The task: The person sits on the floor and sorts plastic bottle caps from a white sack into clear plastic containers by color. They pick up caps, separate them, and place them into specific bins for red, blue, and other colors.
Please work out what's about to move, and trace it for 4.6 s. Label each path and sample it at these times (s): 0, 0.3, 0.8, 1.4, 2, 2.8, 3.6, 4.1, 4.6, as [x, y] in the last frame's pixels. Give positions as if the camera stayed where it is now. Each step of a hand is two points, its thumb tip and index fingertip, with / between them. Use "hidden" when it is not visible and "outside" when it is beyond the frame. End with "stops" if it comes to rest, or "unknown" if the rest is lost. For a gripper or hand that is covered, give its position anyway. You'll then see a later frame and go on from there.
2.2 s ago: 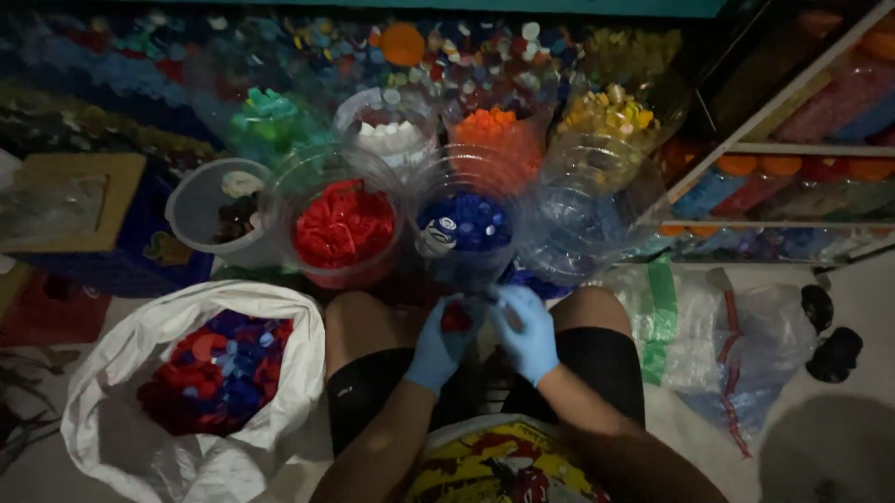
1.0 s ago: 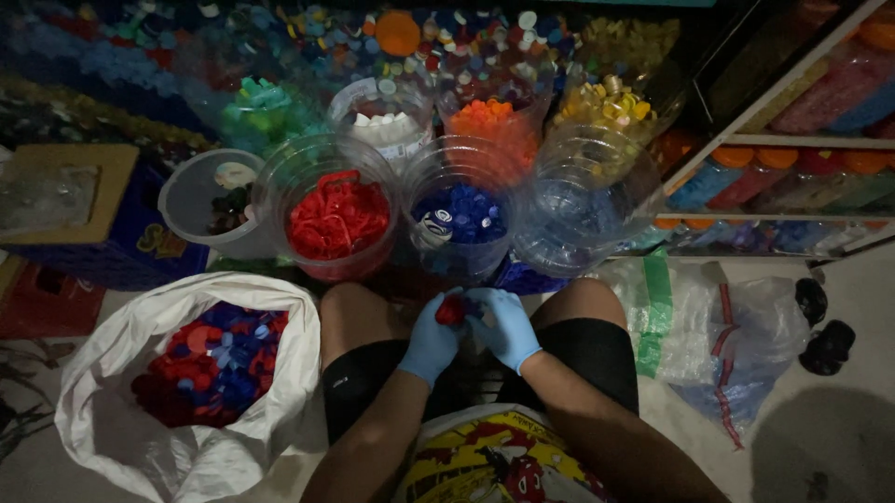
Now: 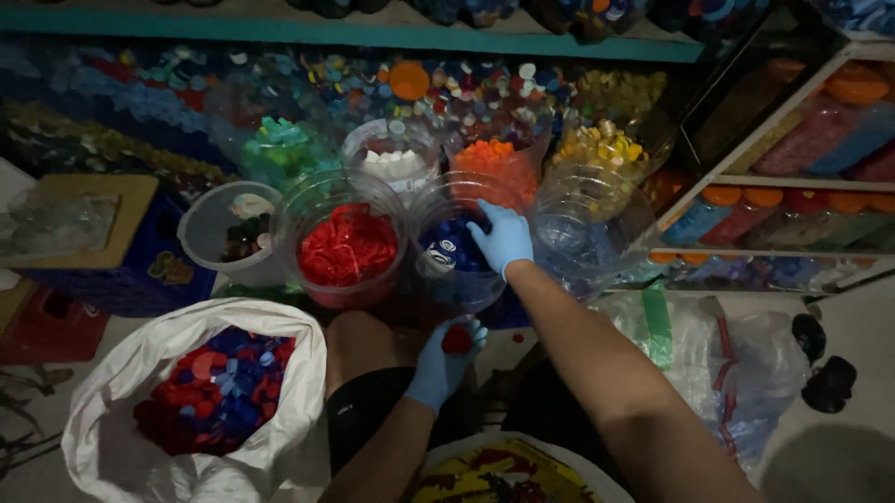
red bottle cap: hidden hidden hidden [475, 343] [477, 337] [357, 253] hidden hidden hidden
left hand: [451, 319]/[466, 317] [454, 319]/[468, 318] [455, 321]/[469, 318] [452, 320]/[467, 317] [446, 319]/[458, 315] [448, 333]/[456, 332] [452, 330]/[459, 331] [452, 319]/[462, 316] [450, 319]/[458, 320]
right hand: [469, 227]/[478, 202] [479, 232]/[487, 208] [489, 343]/[490, 323] [470, 357]/[468, 330] [478, 349]/[480, 324] [345, 257]/[346, 235] [421, 296]/[416, 273] [472, 353]/[468, 327] [472, 339]/[475, 317]

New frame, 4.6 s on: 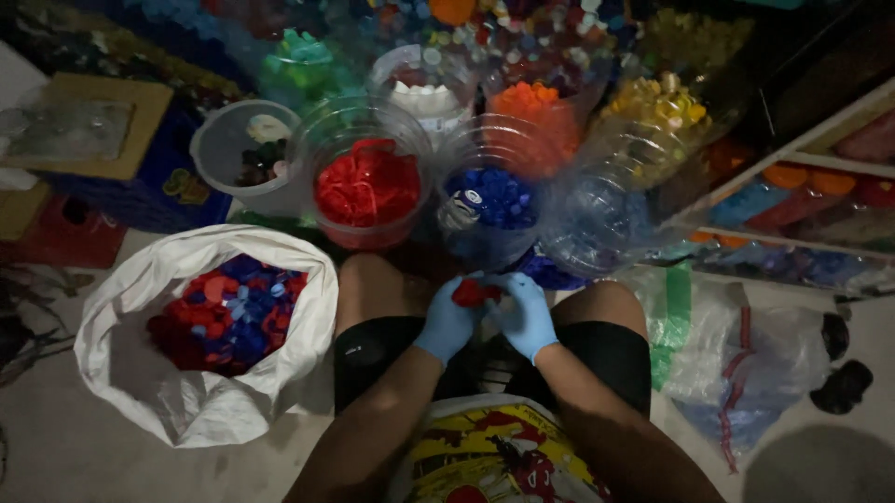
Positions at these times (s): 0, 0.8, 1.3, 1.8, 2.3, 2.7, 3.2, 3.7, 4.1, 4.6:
handful of red bottle caps: [468, 293] [461, 313] [460, 310] [465, 298] [464, 293] [462, 292] [459, 294] [461, 298] [459, 303] [472, 300]
red bottle cap: [489, 292] [358, 177] [373, 174] hidden hidden hidden hidden hidden hidden hidden
red bottle cap: hidden hidden hidden hidden hidden hidden [466, 272] [380, 159] [372, 154] hidden
left hand: [464, 271]/[473, 272] [484, 305]/[476, 311] [483, 288]/[479, 284] [463, 276]/[473, 277] [468, 267]/[478, 270] [462, 265]/[473, 267] [453, 278]/[462, 275] [483, 308]/[484, 289] [489, 311]/[489, 291] [468, 284]/[475, 280]
right hand: [486, 295]/[491, 273] [348, 180]/[349, 153] [360, 174]/[366, 148] [461, 266]/[463, 244] [472, 310]/[473, 283] [471, 306]/[473, 281] [461, 283]/[468, 262] [365, 163]/[369, 139] [363, 162]/[364, 134] [422, 194]/[422, 173]

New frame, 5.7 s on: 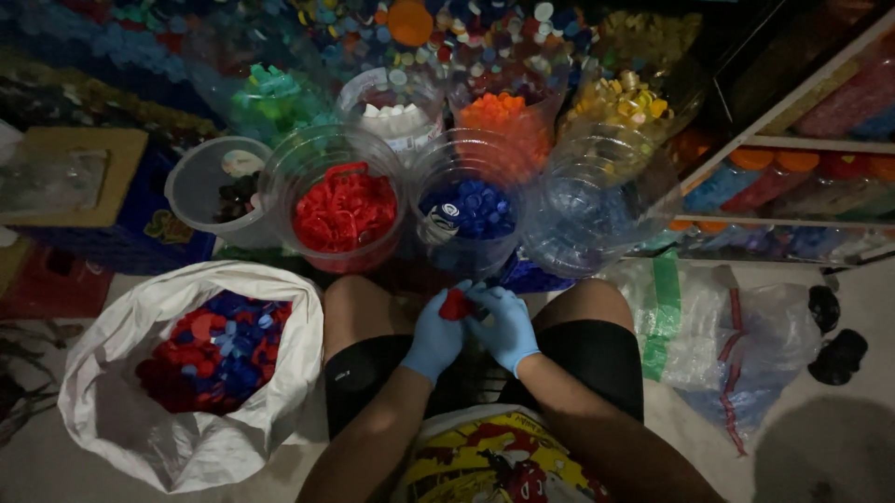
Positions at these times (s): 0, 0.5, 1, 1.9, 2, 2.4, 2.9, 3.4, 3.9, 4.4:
handful of red bottle caps: [454, 305] [448, 308] [448, 319] [457, 319] [458, 319] [448, 312] [456, 314] [459, 315] [459, 320] [458, 324]
red bottle cap: hidden [448, 288] [354, 200] hidden hidden hidden hidden hidden hidden hidden
red bottle cap: hidden hidden hidden hidden hidden hidden hidden hidden [449, 287] [345, 215]
left hand: [453, 280]/[466, 277] [440, 290]/[449, 289] [442, 292]/[450, 305] [453, 303]/[460, 295] [452, 301]/[461, 298] [463, 298]/[468, 290] [474, 303]/[482, 301] [457, 288]/[466, 284] [450, 304]/[460, 293] [473, 319]/[474, 309]
right hand: [468, 320]/[468, 296] [448, 301]/[449, 274] [349, 209]/[345, 184] [410, 266]/[408, 247] [444, 301]/[443, 281] [482, 302]/[477, 296] [467, 313]/[466, 293] [463, 312]/[470, 296] [449, 297]/[457, 279] [327, 219]/[325, 190]

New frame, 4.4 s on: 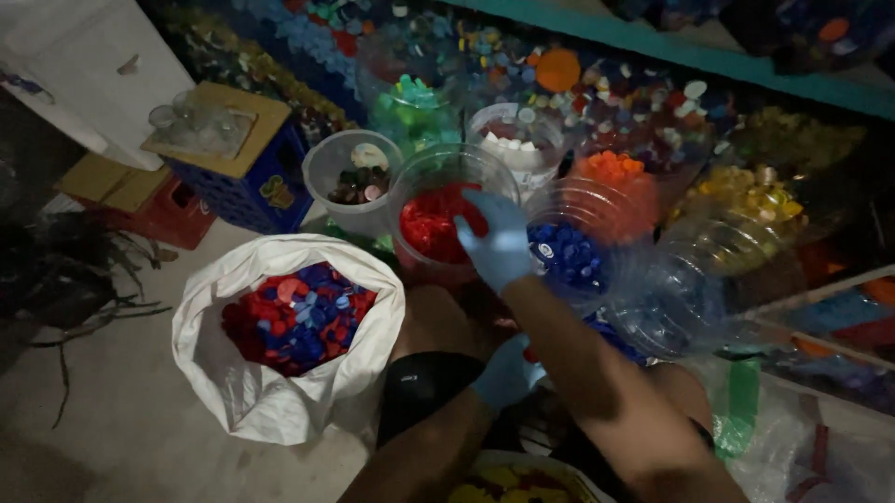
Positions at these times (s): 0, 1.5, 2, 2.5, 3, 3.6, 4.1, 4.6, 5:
handful of red bottle caps: [531, 354] [551, 347] [557, 349] [548, 352] [539, 354] [537, 354] [538, 347] [540, 342] hidden
red bottle cap: hidden hidden hidden [552, 322] [491, 217] [476, 203] hidden hidden hidden
left hand: [549, 353]/[550, 344] [552, 310]/[574, 321] [559, 311]/[580, 323] [555, 321]/[559, 325] [551, 329]/[560, 329] [555, 340]/[564, 326] [560, 350]/[553, 336] [543, 335]/[561, 315] [534, 301]/[564, 311]
right hand: [457, 220]/[466, 195] [567, 370]/[574, 353] [552, 361]/[556, 338] [546, 334]/[555, 310] [475, 221]/[485, 199] [467, 207]/[477, 189] [525, 309]/[530, 289] [547, 356]/[556, 334] [543, 356]/[546, 336]

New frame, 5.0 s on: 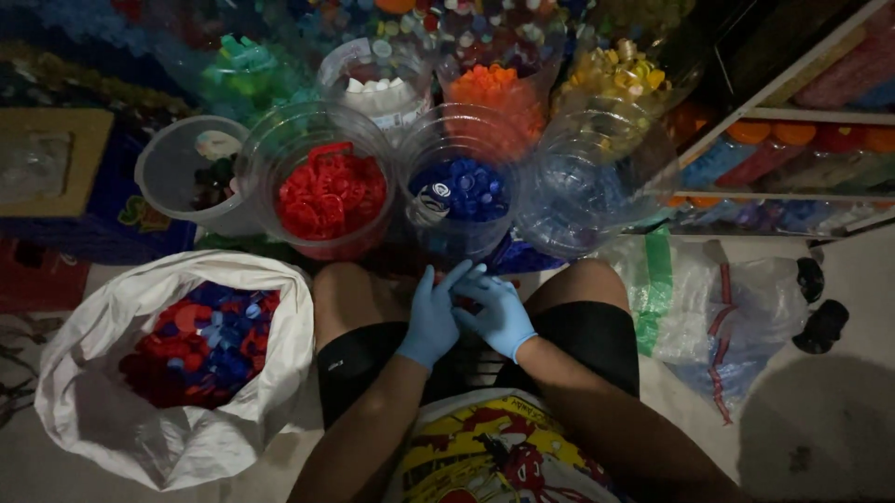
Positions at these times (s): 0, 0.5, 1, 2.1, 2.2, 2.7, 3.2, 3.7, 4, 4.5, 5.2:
red bottle cap: [466, 303] [413, 238] [357, 168] hidden hidden hidden hidden hidden hidden hidden hidden
left hand: [431, 260]/[466, 259] [431, 272]/[454, 268] [427, 270]/[463, 269] [397, 291]/[414, 284] [389, 299]/[401, 288] [247, 346]/[247, 338] [273, 331]/[259, 328] [178, 340]/[189, 320] [220, 336]/[200, 318] [232, 335]/[227, 326] [198, 338]/[186, 331]
right hand: [456, 312]/[453, 291] [441, 276]/[437, 265] [340, 177]/[338, 166] [471, 312]/[461, 309] [470, 310]/[461, 309] [451, 318]/[442, 314] [453, 318]/[451, 312] [454, 319]/[451, 314] [454, 318]/[450, 313] [450, 319]/[449, 311] [448, 326]/[448, 318]

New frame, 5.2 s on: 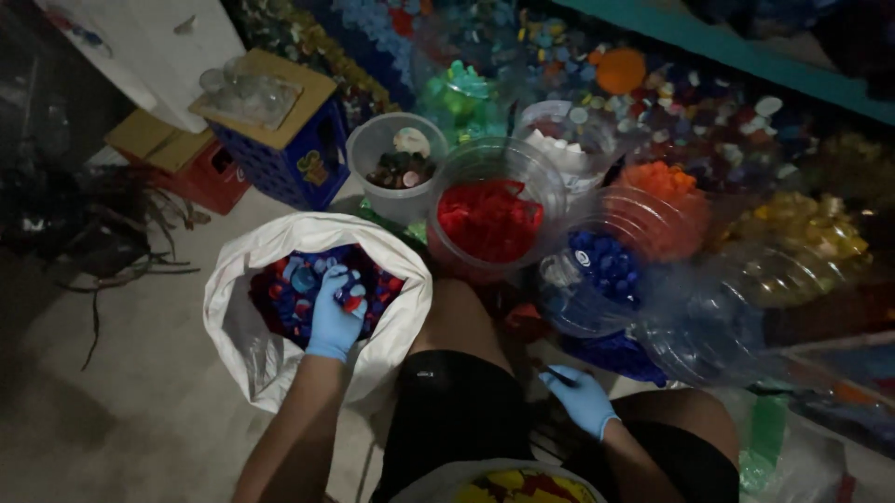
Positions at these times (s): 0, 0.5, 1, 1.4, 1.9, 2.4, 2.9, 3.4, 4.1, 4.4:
handful of blue and red bottle caps: [351, 295] [488, 352] hidden hidden hidden [577, 359] stops
translucent blue bottle cap: hidden hidden hidden hidden hidden hidden hidden hidden [620, 348] [668, 322]
left hand: [343, 283]/[337, 272] [500, 342]/[501, 329] [603, 351]/[611, 356] [600, 364]/[609, 364] [572, 339]/[576, 351] [578, 326]/[582, 340] [581, 317]/[589, 330] [574, 321]/[589, 326] [578, 321]/[590, 329] [586, 327]/[600, 337]
right hand: [548, 380]/[546, 372] [565, 377]/[560, 367] [574, 371]/[586, 340] [570, 370]/[582, 340] [570, 366]/[579, 344] [593, 364]/[608, 331] [587, 362]/[602, 337] [590, 356]/[605, 339] [605, 356]/[621, 337] [647, 313]/[667, 295]

